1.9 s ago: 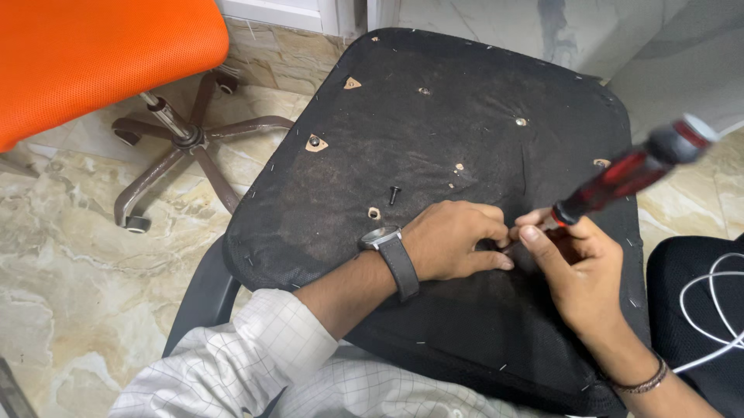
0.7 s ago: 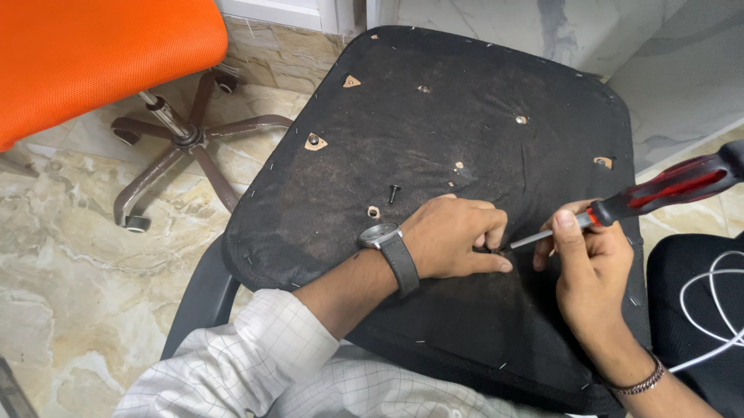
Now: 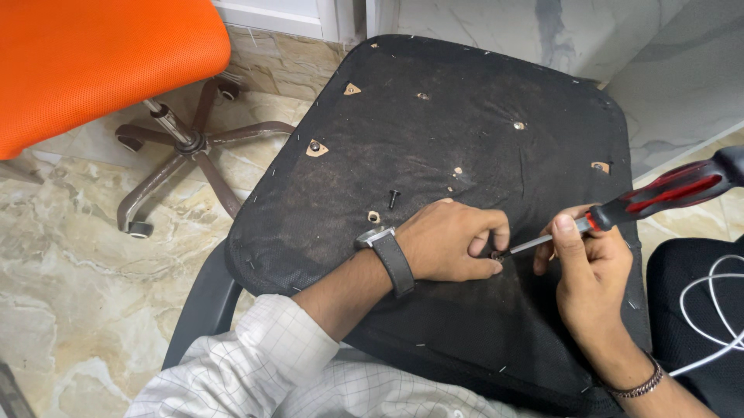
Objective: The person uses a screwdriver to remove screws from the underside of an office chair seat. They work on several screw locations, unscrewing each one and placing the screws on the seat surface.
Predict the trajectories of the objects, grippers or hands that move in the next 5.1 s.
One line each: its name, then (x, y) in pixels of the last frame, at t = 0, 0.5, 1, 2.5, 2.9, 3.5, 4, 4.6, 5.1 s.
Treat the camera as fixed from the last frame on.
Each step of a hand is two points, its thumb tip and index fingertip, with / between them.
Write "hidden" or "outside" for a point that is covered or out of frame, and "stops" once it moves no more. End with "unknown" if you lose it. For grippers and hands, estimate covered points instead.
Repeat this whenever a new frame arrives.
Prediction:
red and black screwdriver: (630, 206) (628, 206) (625, 205) (580, 199) (579, 214) (545, 205) (567, 198) (573, 191) (587, 192)
right hand: (563, 220)/(554, 228) (562, 220)/(554, 226) (558, 221)/(551, 228) (508, 244)/(518, 235) (510, 246)/(517, 238) (505, 251)/(512, 238) (509, 242)/(507, 237) (521, 239)/(509, 236) (525, 233)/(508, 218)

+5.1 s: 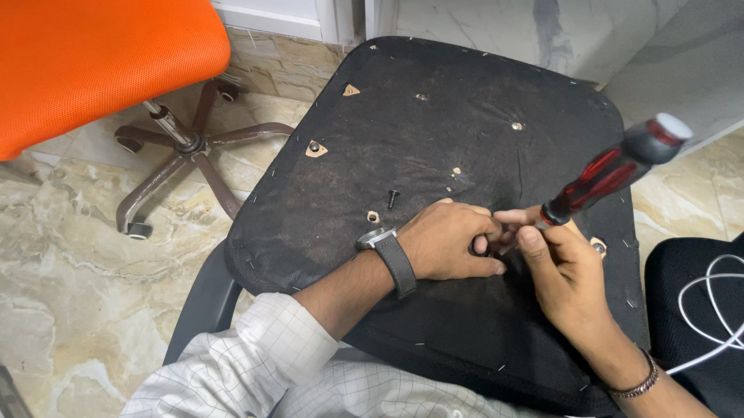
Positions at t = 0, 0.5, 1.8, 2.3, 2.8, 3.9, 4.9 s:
red and black screwdriver: (585, 192) (569, 196) (585, 194) (563, 183) (586, 188) (577, 213) (559, 189)
right hand: (523, 233)/(507, 218) (509, 243)/(516, 232) (520, 238)/(521, 233) (523, 237)/(509, 231) (509, 238)/(509, 234) (506, 249)/(515, 243) (522, 238)/(506, 238)

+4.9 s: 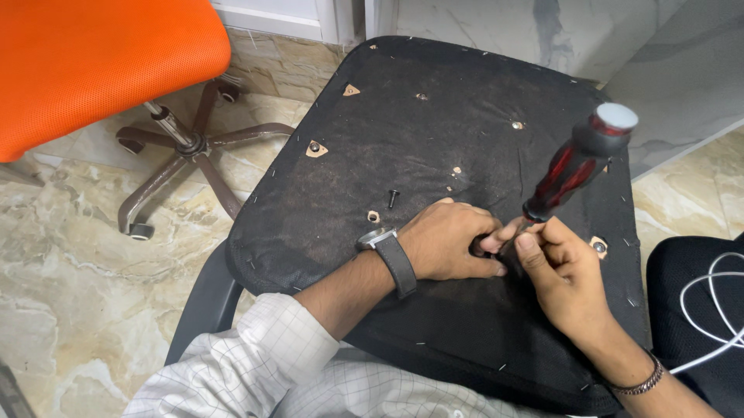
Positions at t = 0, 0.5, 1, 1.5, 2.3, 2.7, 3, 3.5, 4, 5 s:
red and black screwdriver: (558, 187) (566, 195) (564, 181) (588, 194) (590, 194) (558, 197) (579, 192) (568, 199) (571, 185) (590, 193)
right hand: (522, 237)/(505, 237) (513, 239)/(520, 230) (512, 239)/(505, 228) (516, 239)/(525, 225) (528, 236)/(526, 223) (513, 242)/(514, 228) (521, 238)/(517, 229) (515, 243)/(519, 233) (518, 245)/(513, 228) (529, 234)/(523, 225)

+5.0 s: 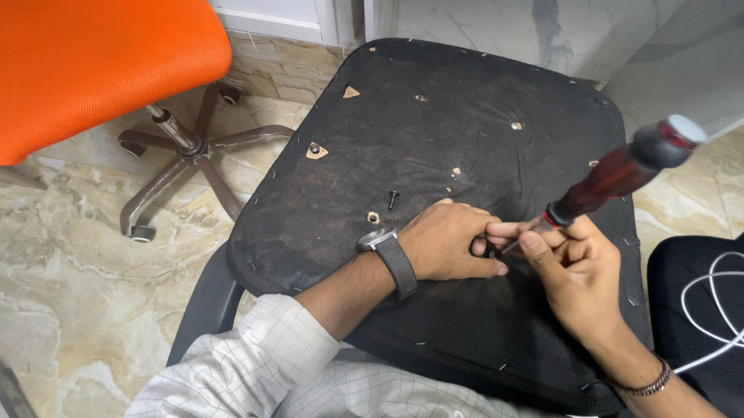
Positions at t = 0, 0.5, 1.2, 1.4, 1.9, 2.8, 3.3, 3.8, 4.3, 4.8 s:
red and black screwdriver: (591, 193) (622, 203) (512, 197) (506, 198) (532, 193) (528, 186) (529, 183) (519, 192) stops
left hand: (503, 275)/(488, 254) (503, 269)/(485, 255) (514, 267)/(475, 264) (514, 267)/(483, 258) (504, 267)/(499, 259) (511, 261)/(500, 250) (518, 287)/(479, 251) (497, 269)/(520, 258) (504, 270)/(515, 252) (515, 268)/(499, 252)
right hand: (529, 234)/(524, 225) (551, 223)/(534, 225) (556, 209)/(544, 229) (517, 224)/(519, 209) (542, 229)/(556, 215) (544, 210)/(558, 214) (547, 210)/(557, 217) (534, 217)/(546, 222) stops

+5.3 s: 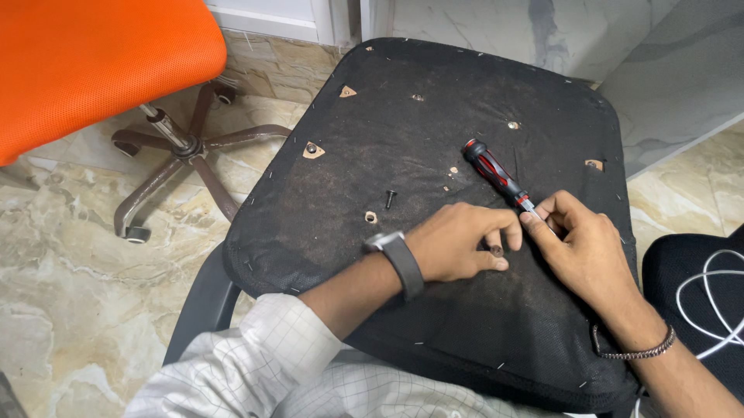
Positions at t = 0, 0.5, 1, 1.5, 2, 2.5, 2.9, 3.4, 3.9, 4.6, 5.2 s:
dark metal screw: (496, 251) (496, 253) (497, 251) (497, 250) (497, 251) (499, 254) (496, 249) (498, 252) (500, 255) (499, 250) (461, 223)
left hand: (506, 264)/(511, 245) (499, 267)/(490, 255) (526, 267)/(479, 259) (511, 264)/(498, 253) (523, 286)/(478, 258) (500, 272)/(502, 261) (511, 262)/(492, 247) (522, 261)/(480, 251) (510, 264)/(498, 250) (501, 263)/(500, 250) (494, 188)/(469, 200)

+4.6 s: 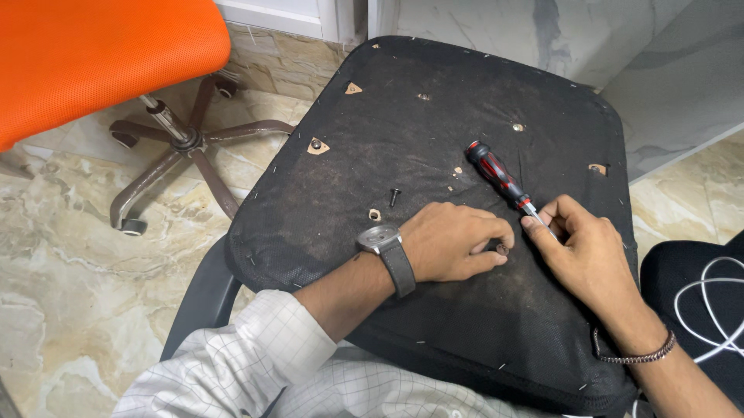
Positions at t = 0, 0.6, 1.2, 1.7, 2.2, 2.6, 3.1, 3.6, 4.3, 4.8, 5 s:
red and black screwdriver: (515, 194) (518, 194) (610, 156) (604, 162) (659, 149) (611, 160) (618, 151) (653, 153) (662, 153) (649, 151) (636, 152)
dark metal screw: (502, 248) (465, 221) (428, 194) (411, 135) stops
black office chair seat: (452, 212) (452, 212) (452, 212) (452, 212) (465, 205) (481, 177) (478, 172) stops
left hand: (503, 262)/(502, 249) (497, 187)/(472, 199) (437, 204)/(415, 196) (380, 210)/(341, 193) (380, 249)/(365, 232) (328, 134)/(317, 148) (410, 228)/(403, 207) (572, 344)/(568, 242) (589, 287)/(572, 259) (553, 265)/(554, 255) (552, 263)/(555, 251)
right hand: (529, 222)/(547, 231) (529, 220)/(546, 232) (612, 197)/(602, 217) (609, 198)/(598, 222) (654, 182)/(636, 202) (613, 188)/(597, 207) (606, 185)/(595, 204) (595, 191)/(597, 199) (651, 173)/(636, 182) (638, 177)/(643, 200) (629, 182)/(637, 198)

